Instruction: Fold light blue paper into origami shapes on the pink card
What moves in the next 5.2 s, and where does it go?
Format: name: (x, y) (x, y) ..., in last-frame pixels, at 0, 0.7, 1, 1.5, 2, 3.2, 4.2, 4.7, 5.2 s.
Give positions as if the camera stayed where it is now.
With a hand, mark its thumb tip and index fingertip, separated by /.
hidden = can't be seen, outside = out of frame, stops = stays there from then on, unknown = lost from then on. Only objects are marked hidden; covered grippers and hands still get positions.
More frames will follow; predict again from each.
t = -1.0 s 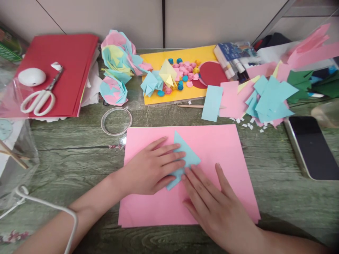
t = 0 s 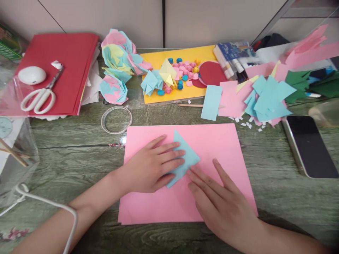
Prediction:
left hand: (175, 178)/(183, 166) (175, 177)/(184, 166) (173, 178)/(184, 164) (173, 176)/(184, 163) (175, 175)/(189, 160) (175, 175)/(189, 158) unknown
right hand: (200, 195)/(190, 190) (196, 195)/(186, 189) (196, 195)/(186, 189) (196, 194)/(187, 189) (196, 194)/(186, 188) (202, 191)/(190, 188) (194, 200)/(184, 197) (184, 210)/(177, 205) (198, 210)/(187, 211)

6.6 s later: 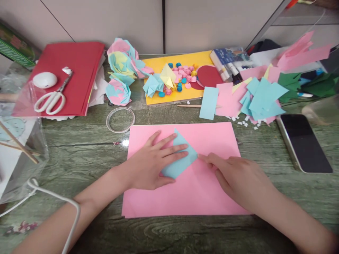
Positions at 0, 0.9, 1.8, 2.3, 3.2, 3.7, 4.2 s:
light blue origami paper: (179, 156) (184, 164) (184, 162) (183, 158) (185, 160) (192, 187) (189, 189)
left hand: (175, 181)/(189, 154) (181, 188)/(186, 161) (174, 172)/(184, 165) (178, 176)/(184, 170) (175, 174)/(183, 167) (174, 179)/(185, 176) (172, 176)/(179, 162)
right hand: (221, 167)/(205, 159) (216, 171)/(209, 172) (195, 169)/(190, 165) (189, 174)/(184, 167) (188, 177)/(184, 169) (201, 180)/(190, 175) (212, 172)/(207, 169)

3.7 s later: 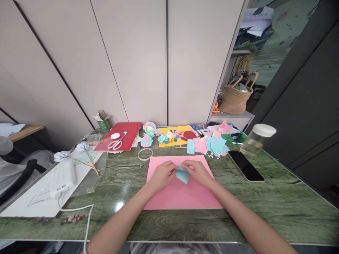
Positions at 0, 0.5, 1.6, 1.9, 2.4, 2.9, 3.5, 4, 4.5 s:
light blue origami paper: (182, 174) (181, 175) (182, 189) (178, 179) (181, 177) (185, 190) (185, 192) (184, 194) (177, 181)
left hand: (174, 171)/(179, 171) (173, 166)/(176, 162) (180, 175)/(180, 169) (177, 167)/(176, 165) (176, 167)/(176, 166) (180, 176)/(184, 174) (180, 173)/(179, 174) (180, 174)/(180, 174) (173, 164)/(173, 165)
right hand: (184, 165)/(181, 169) (187, 161)/(188, 166) (182, 172)/(182, 174) (186, 165)/(187, 168) (190, 162)/(190, 164) (185, 172)/(185, 173) (182, 173)/(183, 176) (182, 174)/(182, 176) (189, 167)/(189, 169)

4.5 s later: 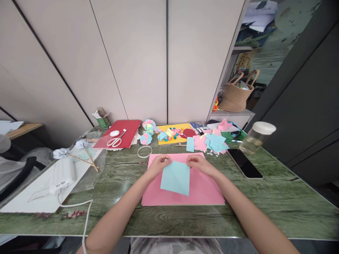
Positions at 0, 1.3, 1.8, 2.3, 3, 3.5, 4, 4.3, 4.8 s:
light blue origami paper: (176, 178) (179, 190) (177, 181) (181, 190) (188, 180) (189, 183) (190, 183) (188, 189) (187, 192)
left hand: (173, 161)/(172, 163) (178, 172)/(178, 173) (172, 166)/(172, 168) (178, 173)/(178, 174) (173, 166)/(172, 167) (175, 169)/(175, 170) (179, 172)/(177, 172) (179, 175)/(178, 176) (179, 172)/(177, 175)
right hand: (188, 164)/(188, 167) (183, 171)/(183, 174) (188, 162)/(188, 164) (180, 173)/(180, 175) (187, 165)/(189, 167) (185, 169)/(185, 171) (186, 169)/(185, 171) (185, 173)/(183, 175) (184, 173)/(183, 175)

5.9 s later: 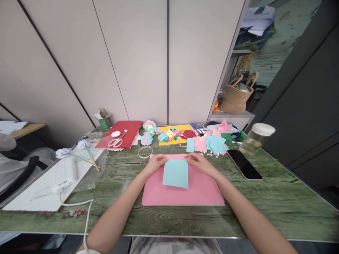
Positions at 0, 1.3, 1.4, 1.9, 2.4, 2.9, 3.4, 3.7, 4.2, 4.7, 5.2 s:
light blue origami paper: (176, 173) (183, 183) (184, 181) (188, 172) (184, 183) (184, 193) (180, 186) (177, 182) (180, 181) (180, 190) (180, 184)
left hand: (169, 159)/(168, 162) (174, 169)/(174, 169) (173, 167)/(173, 168) (169, 161)/(169, 162) (178, 169)/(176, 170) (178, 176)/(181, 176) (174, 170)/(176, 171) (172, 167)/(173, 168) (174, 166)/(174, 167) (179, 173)/(179, 174) (177, 169)/(177, 170)
right hand: (188, 161)/(187, 161) (183, 166)/(185, 167) (185, 164)/(186, 166) (190, 158)/(192, 160) (184, 167)/(184, 168) (183, 176)/(183, 176) (189, 172)/(188, 172) (192, 169)/(193, 169) (184, 166)/(186, 167) (181, 172)/(182, 174) (183, 167)/(185, 169)

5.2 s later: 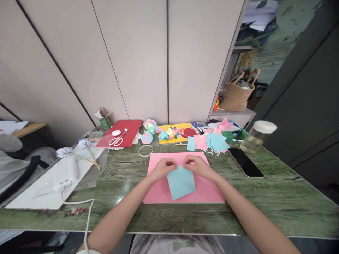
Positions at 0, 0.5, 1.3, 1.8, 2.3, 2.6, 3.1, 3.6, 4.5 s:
light blue origami paper: (181, 182) (186, 172) (181, 185) (186, 175) (184, 176) (183, 179) (184, 187) (179, 179) (181, 183)
left hand: (177, 167)/(177, 168) (170, 160)/(171, 161) (179, 169)/(179, 170) (174, 164)/(173, 164) (173, 158)/(174, 160) (179, 166)/(178, 167) (180, 171)/(181, 171) (177, 164)/(176, 165) (179, 168)/(178, 168)
right hand: (184, 165)/(185, 167) (191, 158)/(192, 160) (183, 168)/(183, 170) (189, 160)/(190, 162) (188, 159)/(190, 162) (186, 165)/(185, 165) (187, 170)/(185, 172) (193, 164)/(192, 166) (183, 167)/(183, 169)

